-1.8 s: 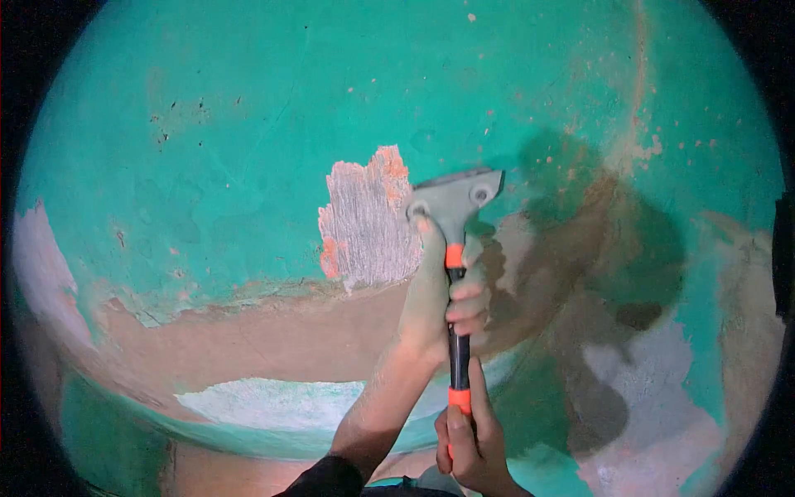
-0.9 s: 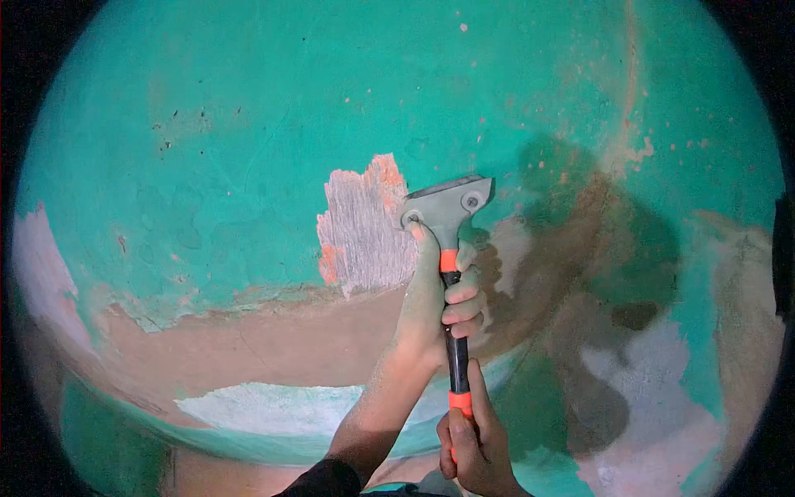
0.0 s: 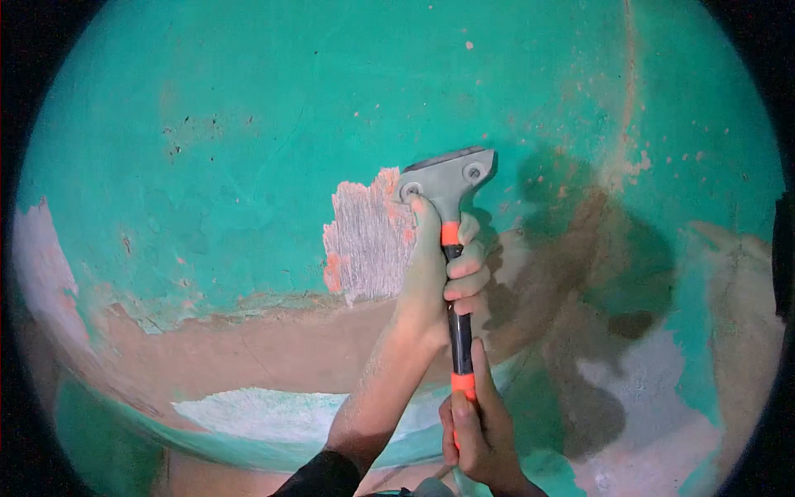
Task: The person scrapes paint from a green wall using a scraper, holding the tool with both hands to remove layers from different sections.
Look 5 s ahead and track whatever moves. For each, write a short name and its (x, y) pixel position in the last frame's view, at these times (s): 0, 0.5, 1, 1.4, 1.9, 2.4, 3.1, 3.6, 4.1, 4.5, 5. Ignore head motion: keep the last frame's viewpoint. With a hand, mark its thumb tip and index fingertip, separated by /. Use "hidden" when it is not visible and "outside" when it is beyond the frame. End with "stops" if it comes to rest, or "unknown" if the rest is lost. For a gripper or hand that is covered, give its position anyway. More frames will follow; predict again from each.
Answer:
gray paint scraper with black and orange handle: (453, 251) (448, 258) (453, 258) (448, 266) (446, 272) (452, 261) (444, 297) (446, 340) stops
left hand: (410, 207)/(459, 246) (403, 208)/(456, 244) (410, 208)/(462, 247) (406, 210)/(455, 250) (407, 219)/(454, 257) (412, 205)/(461, 248) (407, 246)/(453, 289) (417, 298)/(454, 333) (424, 303)/(461, 338) stops
right hand: (459, 406)/(475, 352) (460, 412)/(473, 356) (464, 412)/(477, 356) (456, 410)/(471, 354) (455, 409)/(472, 358) (462, 405)/(476, 342) (453, 415)/(465, 373) (446, 432)/(454, 402) (450, 431)/(457, 404) (448, 427)/(453, 401) (441, 428)/(449, 403)

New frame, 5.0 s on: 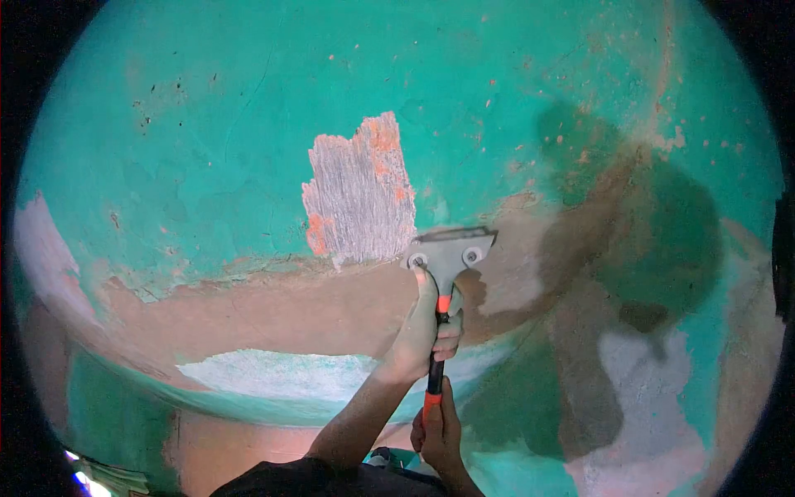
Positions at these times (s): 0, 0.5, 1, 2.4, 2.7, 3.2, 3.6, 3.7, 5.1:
gray paint scraper with black and orange handle: (442, 318) (445, 319) (444, 317) (449, 295) (447, 293) (452, 288) (450, 296) (452, 279) (446, 287)
left hand: (415, 270)/(450, 313) (417, 272)/(455, 312) (417, 267)/(453, 309) (417, 250)/(459, 295) (417, 243)/(459, 288) (417, 231)/(462, 283) (415, 235)/(458, 286) (414, 224)/(461, 274) (412, 233)/(456, 283)
right hand: (430, 404)/(442, 376) (434, 407)/(446, 378) (433, 400)/(443, 373) (439, 413)/(456, 374) (443, 407)/(456, 372) (445, 410)/(459, 372) (442, 409)/(457, 369) (442, 405)/(461, 364) (437, 414)/(461, 369)

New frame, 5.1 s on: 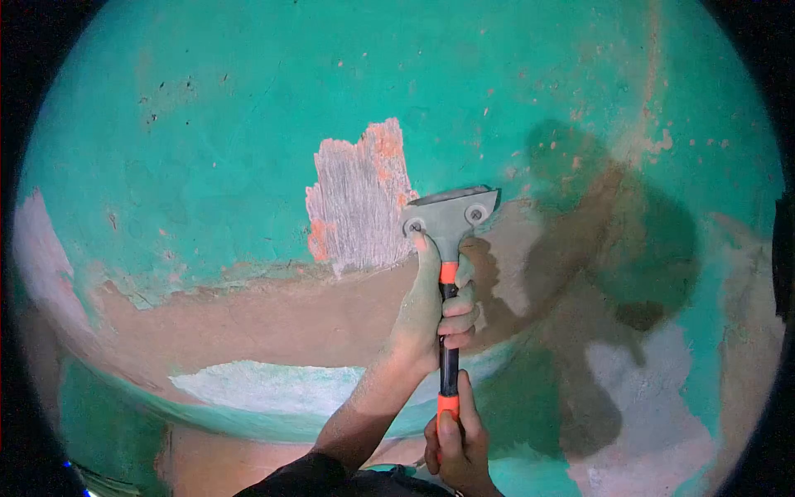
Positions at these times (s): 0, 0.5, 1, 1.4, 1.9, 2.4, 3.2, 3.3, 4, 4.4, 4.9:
gray paint scraper with black and orange handle: (448, 290) (452, 285) (450, 289) (450, 272) (453, 269) (454, 275) (451, 283) (453, 270) (449, 277) (451, 256) (451, 251)
left hand: (415, 236)/(459, 284) (419, 227)/(463, 281) (418, 236)/(461, 281) (413, 215)/(459, 265) (416, 211)/(464, 260) (416, 221)/(464, 264) (419, 231)/(464, 269) (418, 217)/(465, 255) (413, 222)/(459, 266) (408, 198)/(460, 242) (407, 193)/(459, 239)
right hand: (443, 417)/(463, 373) (448, 409)/(466, 363) (447, 414)/(464, 370) (446, 404)/(461, 354) (451, 410)/(464, 361) (452, 419)/(465, 365) (449, 414)/(466, 372) (452, 405)/(469, 361) (456, 414)/(464, 361) (450, 409)/(465, 357) (453, 412)/(466, 352)

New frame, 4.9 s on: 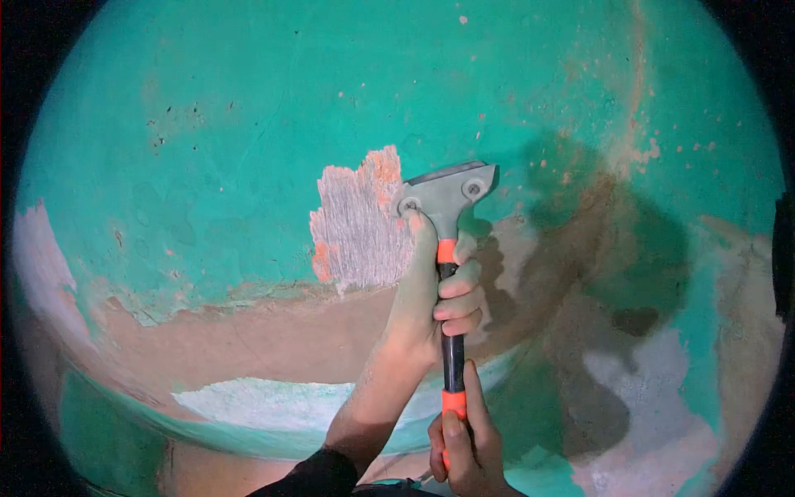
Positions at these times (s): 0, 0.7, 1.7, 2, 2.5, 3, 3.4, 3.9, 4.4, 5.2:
gray paint scraper with black and orange handle: (447, 270) (444, 279) (442, 272) (442, 267) (442, 257) (442, 239) (448, 298) (445, 341) stops
left hand: (406, 217)/(454, 259) (403, 219)/(452, 262) (401, 212)/(451, 256) (401, 206)/(447, 250) (402, 198)/(448, 244) (400, 190)/(450, 231) (415, 243)/(455, 291) (418, 293)/(453, 331) stops
right hand: (454, 419)/(465, 364) (453, 419)/(459, 369) (444, 417)/(465, 366) (454, 419)/(461, 357) (448, 413)/(469, 358) (443, 400)/(464, 346) (434, 417)/(458, 377) (435, 433)/(448, 401) (441, 431)/(452, 401) (433, 432)/(447, 403)

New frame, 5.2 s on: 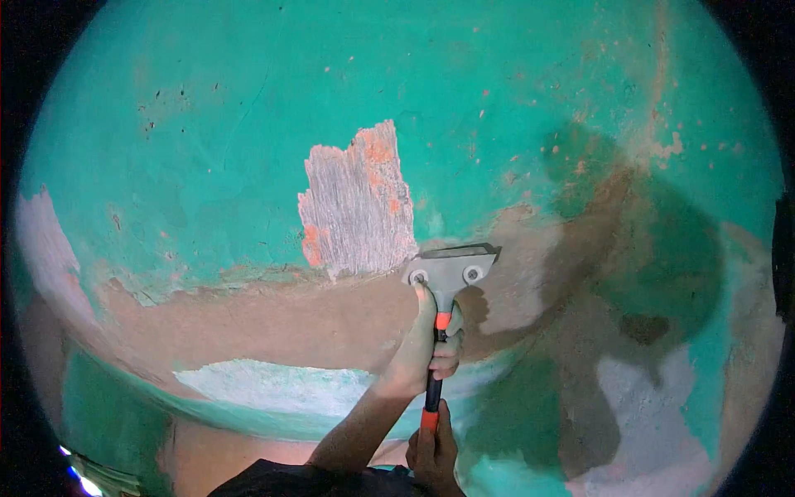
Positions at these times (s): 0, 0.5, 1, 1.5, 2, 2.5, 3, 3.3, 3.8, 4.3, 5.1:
gray paint scraper with black and orange handle: (441, 335) (442, 333) (447, 329) (448, 328) (449, 333) (449, 331) (447, 324) (446, 325) (443, 321) (444, 322) (455, 312)
left hand: (413, 282)/(450, 328) (417, 275)/(449, 325) (416, 279)/(457, 323) (437, 285)/(458, 308) (450, 286)/(461, 310) (452, 287)/(461, 301) (449, 281)/(459, 302) (452, 284)/(454, 296) (452, 298)/(413, 252) (441, 290)/(442, 293) (435, 262)/(462, 305)
right hand: (422, 429)/(440, 399) (423, 426)/(444, 395) (432, 425)/(451, 394) (443, 421)/(457, 387) (442, 426)/(459, 392) (442, 421)/(456, 387) (444, 423)/(456, 388) (446, 423)/(456, 390) (441, 421)/(445, 391) (443, 422)/(451, 389) (446, 423)/(460, 388)

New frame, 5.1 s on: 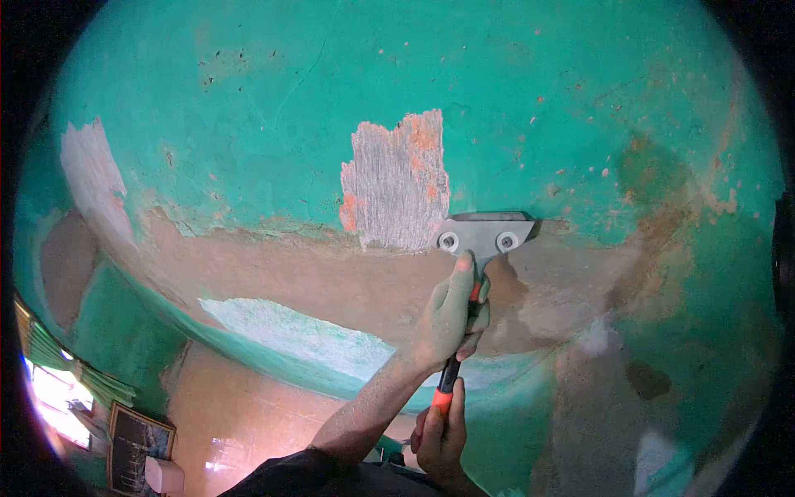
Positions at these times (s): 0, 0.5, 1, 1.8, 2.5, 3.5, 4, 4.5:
gray paint scraper with black and orange handle: (470, 307) (471, 307) (470, 311) (470, 302) (470, 294) (468, 289) (468, 295) (463, 296)
left hand: (459, 256)/(476, 303) (461, 250)/(481, 298) (457, 252)/(480, 301) (458, 242)/(483, 293) (460, 238)/(484, 289) (457, 232)/(482, 286) (457, 240)/(481, 294) (457, 241)/(477, 293)

